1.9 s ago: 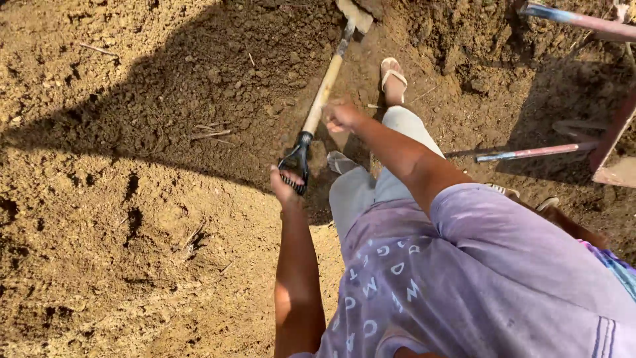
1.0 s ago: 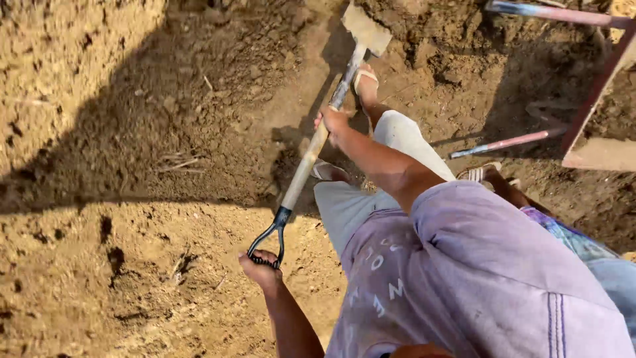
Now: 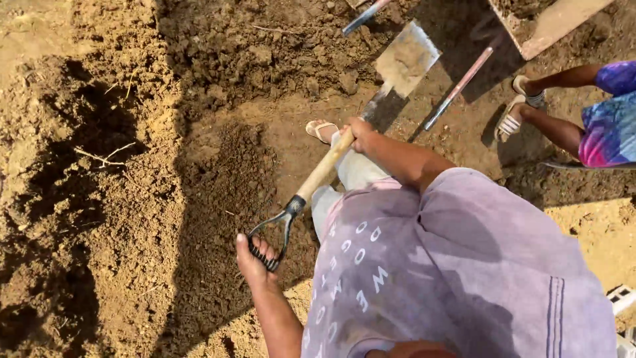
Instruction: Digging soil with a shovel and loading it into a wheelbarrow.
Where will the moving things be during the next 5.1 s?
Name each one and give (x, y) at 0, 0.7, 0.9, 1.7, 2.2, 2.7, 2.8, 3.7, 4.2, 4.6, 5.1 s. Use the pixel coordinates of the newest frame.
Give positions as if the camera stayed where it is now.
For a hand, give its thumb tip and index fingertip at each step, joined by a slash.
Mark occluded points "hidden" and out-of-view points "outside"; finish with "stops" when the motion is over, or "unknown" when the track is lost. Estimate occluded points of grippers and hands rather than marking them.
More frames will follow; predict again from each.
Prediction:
shovel with wooden shaft and black D-grip: (336, 154) (272, 258) (267, 265) (254, 261) (260, 310) (251, 306) (242, 300) (241, 279) (184, 275) (221, 286) (196, 265)
left hand: (243, 232)/(257, 244) outside outside outside (273, 349)/(287, 348) (279, 342)/(290, 340) (276, 343)/(285, 342) (259, 325)/(275, 329) (194, 335)/(215, 340) (232, 327)/(249, 329) (209, 310)/(225, 315)
right hand: (351, 118)/(351, 118) (271, 249)/(275, 248) (269, 263)/(272, 261) (256, 252)/(260, 251) (281, 303)/(262, 295) (267, 303)/(268, 304) (264, 299)/(266, 302) (261, 286)/(260, 286) (214, 300)/(215, 293) (247, 300)/(241, 297) (226, 280)/(222, 280)

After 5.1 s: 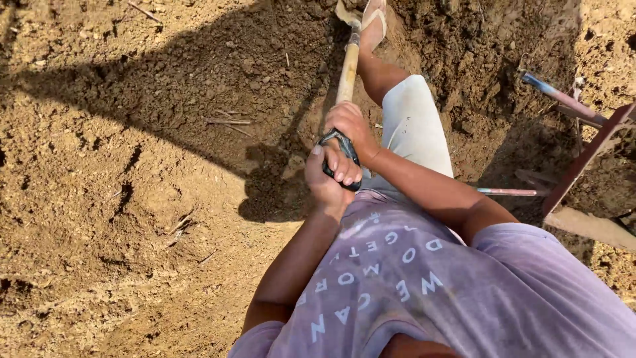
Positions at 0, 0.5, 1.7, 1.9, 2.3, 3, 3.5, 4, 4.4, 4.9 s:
shovel with wooden shaft and black D-grip: (346, 87) (325, 115) (344, 102) (343, 96) (368, 74) (330, 90) (331, 106) (342, 113) (437, 104) (528, 145)
left hand: (308, 138)/(323, 161) (272, 161)/(288, 179) (301, 140)/(318, 155) (296, 145)/(312, 159) (308, 147)/(328, 155) (285, 158)/(295, 172) (272, 169)/(283, 181) (241, 178)/(253, 190) (298, 108)/(305, 128) (533, 85)/(511, 102)
right hand: (327, 130)/(325, 126) (300, 145)/(294, 139) (326, 127)/(323, 122) (323, 128)/(317, 123) (379, 113)/(367, 94) (359, 65)/(361, 72) (343, 71)/(344, 73) (361, 83)/(360, 85) (468, 86)/(464, 89) (524, 145)/(520, 145)

